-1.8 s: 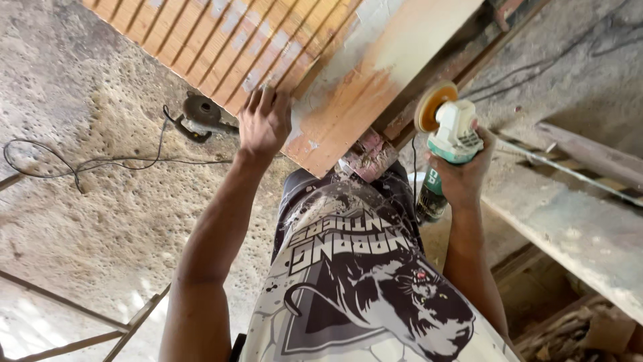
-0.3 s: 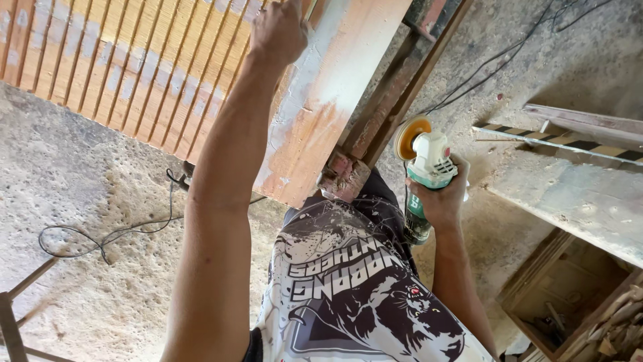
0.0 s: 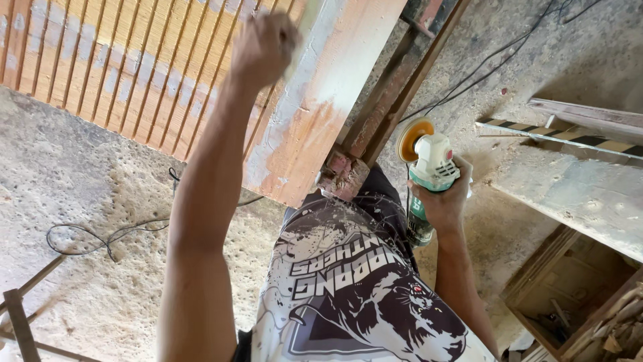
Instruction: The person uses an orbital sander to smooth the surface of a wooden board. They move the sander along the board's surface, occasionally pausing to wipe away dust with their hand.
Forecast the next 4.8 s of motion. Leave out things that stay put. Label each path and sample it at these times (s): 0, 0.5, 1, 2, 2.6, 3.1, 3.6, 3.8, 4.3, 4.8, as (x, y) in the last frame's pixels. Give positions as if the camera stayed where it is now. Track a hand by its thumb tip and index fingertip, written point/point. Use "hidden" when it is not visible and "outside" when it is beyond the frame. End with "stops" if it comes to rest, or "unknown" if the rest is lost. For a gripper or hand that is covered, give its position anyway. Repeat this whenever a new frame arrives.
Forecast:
green and white sander with orange disc: (432, 173) (387, 171) (358, 176) (359, 158) (357, 159) (357, 159) (357, 157) (350, 167) (349, 172) (345, 175)
small pale wooden strip: (298, 45) (329, 124) (341, 119) (344, 112) (345, 112) (344, 112) (344, 112) (344, 115) stops
left hand: (286, 34)/(288, 41) (318, 109)/(318, 110) (349, 98)/(346, 86) stops
right hand: (409, 183)/(445, 158) (378, 190)/(402, 155) (357, 195)/(374, 152) (357, 174)/(371, 139) (354, 176)/(368, 141) (353, 174)/(367, 139) (355, 174)/(366, 137) (354, 185)/(363, 145) (353, 190)/(362, 152) (351, 194)/(359, 155)

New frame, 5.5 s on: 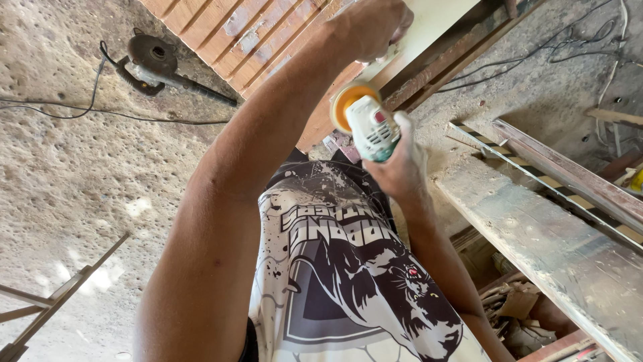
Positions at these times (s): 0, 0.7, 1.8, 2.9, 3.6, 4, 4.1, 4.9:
green and white sander with orange disc: (373, 131) (382, 126) (375, 131) (375, 134) (378, 128) (373, 130) (372, 131) (401, 139)
left hand: (385, 45)/(387, 40) (382, 44)/(388, 39) (383, 40)/(389, 34) (386, 40)/(395, 26) (386, 38)/(393, 29) (389, 37)/(395, 29) (388, 37)/(396, 28) (381, 38)/(389, 33)
right hand: (366, 150)/(392, 114) (373, 151)/(406, 107) (371, 155)/(400, 113) (370, 155)/(396, 118) (372, 150)/(401, 111) (372, 150)/(399, 113) (369, 152)/(396, 114) (388, 161)/(422, 122)

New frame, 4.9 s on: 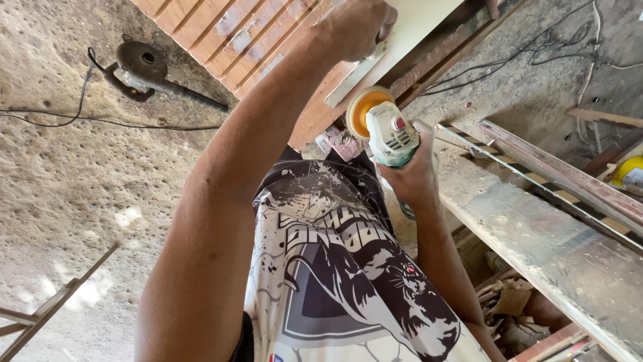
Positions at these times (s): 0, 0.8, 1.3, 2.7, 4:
green and white sander with orange disc: (392, 139) (395, 125) (381, 119) (392, 100) (428, 142)
small pale wooden strip: (356, 76) (347, 88) (331, 103) (334, 98) (346, 95)
left hand: (369, 41)/(377, 36) (324, 113)/(317, 103) (322, 105)/(319, 107) (317, 112)/(316, 112) (317, 114)/(318, 113)
right hand: (379, 160)/(412, 122) (380, 143)/(415, 107) (371, 137)/(403, 95) (380, 124)/(414, 79) (404, 158)/(449, 128)

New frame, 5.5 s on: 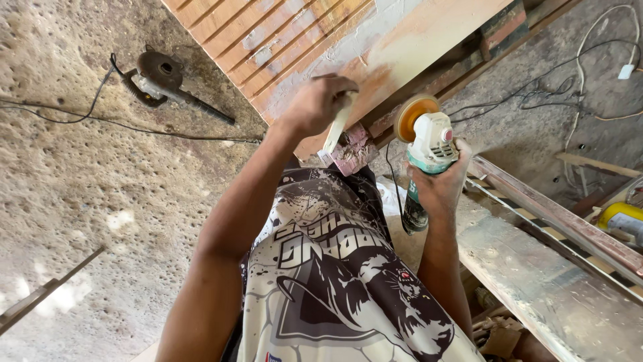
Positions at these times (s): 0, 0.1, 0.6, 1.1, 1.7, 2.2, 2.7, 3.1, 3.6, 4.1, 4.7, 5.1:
green and white sander with orange disc: (430, 151) (427, 150) (414, 144) (409, 137) (402, 136) (395, 137) (403, 136) (399, 137) (399, 140) (401, 140) (411, 148) (393, 138)
small pale wooden strip: (337, 127) (338, 128) (342, 114) (347, 117) (349, 116) (347, 119) (350, 117) (349, 118) (349, 117) (350, 117) (350, 112) (344, 117)
left hand: (345, 93)/(352, 89) (352, 84)/(361, 87) (332, 137)/(327, 112) (324, 136)/(328, 121) (326, 131)/(331, 124) (329, 132)/(331, 125) (329, 131)/(331, 127) (330, 130)/(332, 125) (330, 131)/(331, 129) (330, 131)/(332, 125) stops
right hand: (406, 164)/(451, 139) (403, 163)/(447, 140) (394, 161)/(434, 131) (390, 156)/(428, 124) (385, 155)/(419, 129) (383, 157)/(416, 126) (385, 152)/(418, 126) (384, 154)/(419, 129) (384, 158)/(417, 132) (383, 156)/(418, 130) (391, 161)/(426, 137) (380, 155)/(408, 129)

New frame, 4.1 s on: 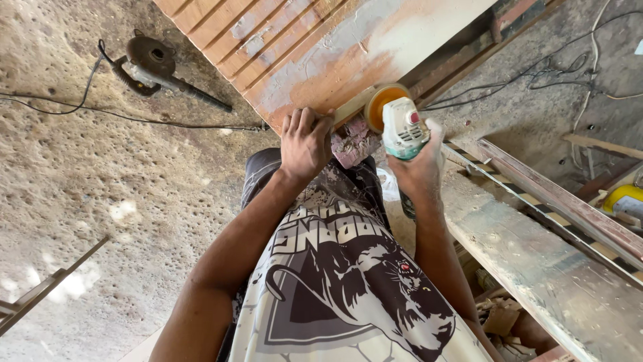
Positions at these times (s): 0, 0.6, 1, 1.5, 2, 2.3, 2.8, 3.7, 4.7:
green and white sander with orange disc: (404, 132) (414, 141) (395, 129) (399, 129) (402, 125) (428, 129) (404, 123) (393, 115) (410, 114)
small pale wooden strip: (350, 108) (351, 101) (346, 106) (347, 108) (347, 109) (345, 103) (348, 106) (363, 108) (353, 108)
left hand: (329, 123)/(331, 116) (328, 120)/(331, 114) (331, 122)/(331, 115) (329, 122)/(330, 119) (328, 123)/(329, 119) (323, 118)/(324, 116) (328, 120)/(327, 119) (316, 121)/(320, 127) (323, 124)/(323, 130)
right hand: (385, 148)/(422, 120) (394, 154)/(430, 128) (381, 147)/(412, 120) (384, 146)/(417, 116) (385, 143)/(417, 114) (402, 144)/(449, 114) (391, 148)/(426, 113) (383, 145)/(420, 106) (393, 141)/(431, 104)

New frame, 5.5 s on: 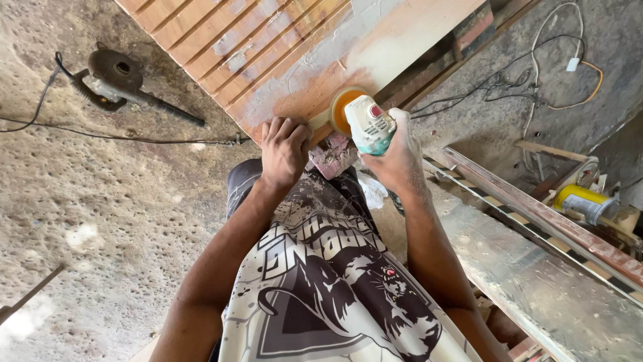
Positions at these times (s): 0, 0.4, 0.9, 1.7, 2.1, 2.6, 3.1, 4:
green and white sander with orange disc: (370, 128) (379, 122) (420, 124) (461, 140) (451, 84) outside outside (417, 9)
small pale wooden strip: (320, 121) (322, 117) (331, 119) (323, 115) (323, 115) (384, 46) outside outside
left hand: (306, 129)/(307, 136) (307, 130)/(308, 134) (314, 133)/(308, 133) (393, 199)/(403, 161) (426, 150)/(404, 100) (323, 98)/(318, 69) (274, 30)/(275, 22) outside
right hand: (360, 151)/(390, 110) (367, 151)/(399, 110) (399, 130)/(440, 99) (476, 132)/(463, 118) (460, 86)/(445, 64) (439, 6)/outside (429, 5)/outside (410, 27)/(399, 18)

